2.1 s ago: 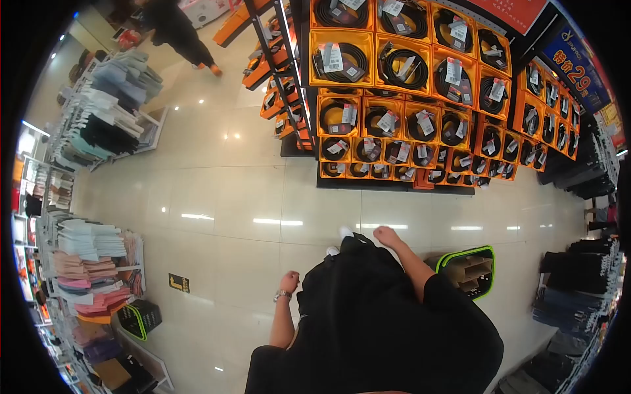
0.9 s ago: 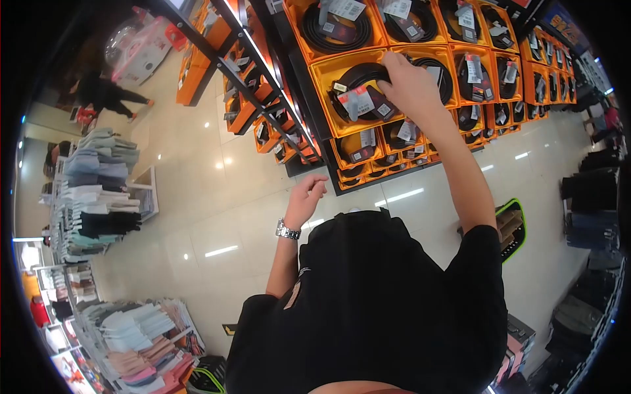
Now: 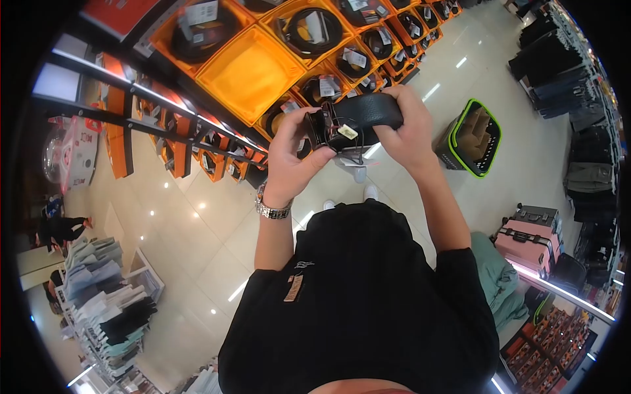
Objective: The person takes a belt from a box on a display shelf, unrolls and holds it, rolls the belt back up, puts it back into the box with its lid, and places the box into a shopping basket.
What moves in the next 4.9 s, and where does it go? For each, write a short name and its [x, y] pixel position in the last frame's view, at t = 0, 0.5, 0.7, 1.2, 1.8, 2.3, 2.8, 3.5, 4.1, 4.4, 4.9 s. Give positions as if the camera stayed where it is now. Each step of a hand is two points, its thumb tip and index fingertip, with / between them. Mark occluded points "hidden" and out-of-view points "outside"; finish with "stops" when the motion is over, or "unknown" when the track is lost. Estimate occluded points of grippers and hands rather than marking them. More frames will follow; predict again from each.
black leather belt with tags: [357, 118] [394, 108] [405, 108] [425, 104] [407, 70] [423, 68] [401, 64] [411, 65] [409, 70] [415, 67] [399, 70]
left hand: [337, 152]/[315, 106] [430, 124]/[422, 88] [465, 118]/[466, 81] [500, 107]/[494, 67] [424, 31]/[406, 8] [423, 54]/[412, 38] [400, 47]/[401, 27] [393, 78]/[391, 63] [418, 47]/[416, 42] [409, 55]/[407, 47] [420, 44]/[417, 34]
right hand: [374, 118]/[383, 93] [458, 104]/[467, 89] [468, 108]/[474, 93] [479, 80]/[486, 68] [466, 43]/[468, 29] [454, 33]/[451, 18] [464, 32]/[463, 14] [484, 32]/[484, 22] [480, 35]/[482, 25] [488, 35]/[491, 28] [476, 40]/[478, 29]

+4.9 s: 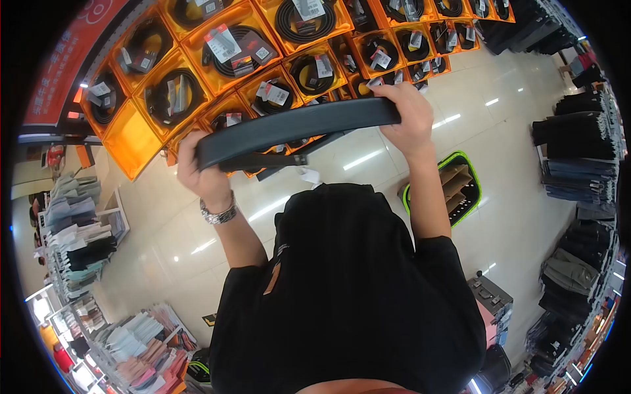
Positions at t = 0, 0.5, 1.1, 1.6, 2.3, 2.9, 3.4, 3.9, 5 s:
black leather belt with tags: [301, 122] [333, 111] [333, 133] [353, 104] [269, 135] [242, 166] [237, 183] [250, 195] [319, 179]
left hand: [209, 148]/[207, 134] [225, 153]/[219, 138] [260, 158]/[259, 142] [286, 135]/[283, 121] [132, 143]/[142, 125] [91, 206]/[107, 208] [90, 255]/[108, 251] [103, 277]/[117, 272] [130, 280]/[140, 279]
right hand: [378, 108]/[377, 91] [442, 103]/[444, 90] [392, 99]/[398, 88] [411, 84]/[407, 70] [373, 151]/[373, 139] [406, 146]/[402, 135] [433, 115]/[435, 111] [433, 119]/[436, 117] [447, 99]/[442, 97]

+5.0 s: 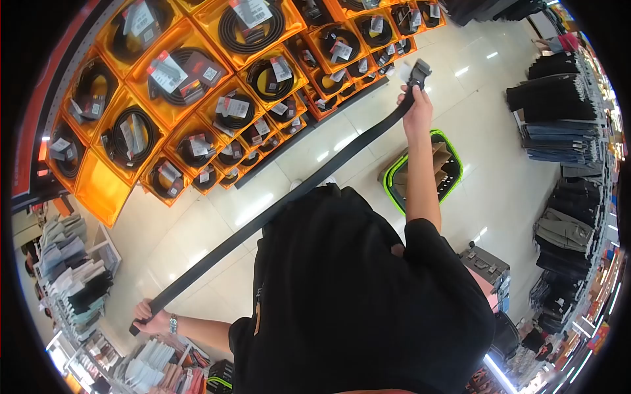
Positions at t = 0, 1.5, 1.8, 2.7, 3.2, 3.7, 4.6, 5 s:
black leather belt with tags: [291, 198] [273, 189] [256, 194] [352, 183] [363, 178] [367, 152] [376, 179] [376, 189]
left hand: [133, 323]/[142, 320] [230, 169]/[216, 151] [215, 166]/[213, 154] [310, 171]/[330, 141] [305, 119]/[326, 110] [374, 155]/[391, 123] [312, 153]/[321, 149] [349, 172]/[368, 155]
right hand: [417, 87]/[411, 85] [314, 181]/[308, 183] [348, 141]/[339, 136] [406, 89]/[376, 101] [405, 79]/[372, 83] [379, 106]/[356, 95] [448, 90]/[430, 117] [456, 89]/[441, 117]

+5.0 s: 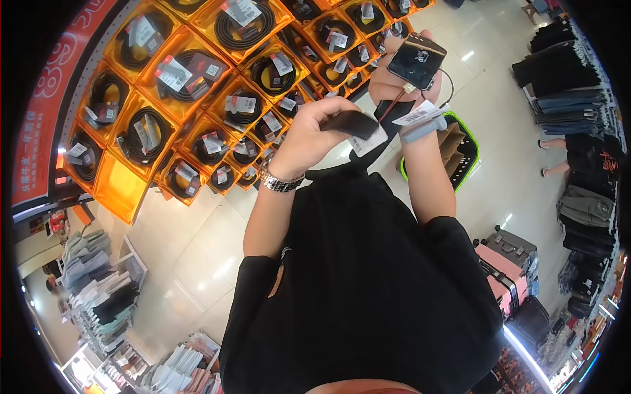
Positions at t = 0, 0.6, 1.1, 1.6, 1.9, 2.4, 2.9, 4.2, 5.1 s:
black leather belt with tags: [373, 143] [372, 130] [375, 121] [367, 127] [361, 128] [352, 111] [364, 141] [375, 148] [297, 104]
left hand: [346, 133]/[361, 114] [345, 136]/[354, 101] [364, 147]/[361, 126] [369, 140]/[367, 141] [368, 148]/[371, 149] [378, 141]/[345, 118] [353, 131]/[362, 138] [351, 148]/[348, 135] unknown
right hand: [428, 34]/[420, 61] [434, 14]/[432, 39] [439, 17]/[436, 41] outside/[415, 26] outside/[408, 23] outside/[432, 7] outside/[429, 9] outside/[395, 29] [366, 145]/[380, 148]

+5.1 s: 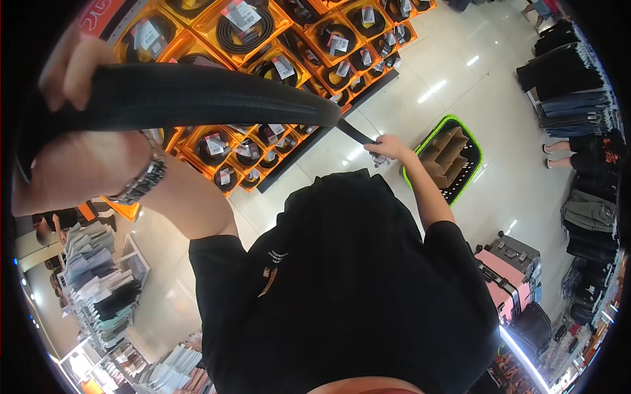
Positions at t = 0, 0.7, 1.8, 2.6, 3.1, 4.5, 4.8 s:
black leather belt with tags: [291, 105] [347, 160] [316, 101] [281, 143] [274, 118] [295, 121] [266, 114]
right hand: [365, 148]/[380, 151] [412, 133]/[413, 143] [328, 92]/[320, 57] [300, 150]/[257, 125] [284, 126]/[269, 97] [303, 129]/[303, 121] [291, 133]/[298, 109]

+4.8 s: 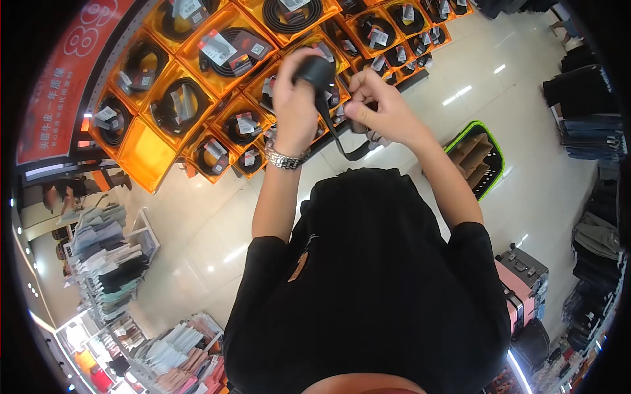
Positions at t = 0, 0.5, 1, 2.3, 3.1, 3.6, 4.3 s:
black leather belt with tags: [320, 94] [324, 95] [361, 107] [394, 74] [363, 96] [350, 82] [362, 93]
left hand: [312, 74]/[320, 55] [311, 85]/[312, 57] [313, 121]/[322, 103] unknown
right hand: [344, 116]/[350, 93] [340, 139]/[344, 120] [379, 109]/[376, 98] [435, 118]/[425, 99] [375, 106]/[375, 80] [366, 73]/[364, 57] [376, 88]/[383, 76]

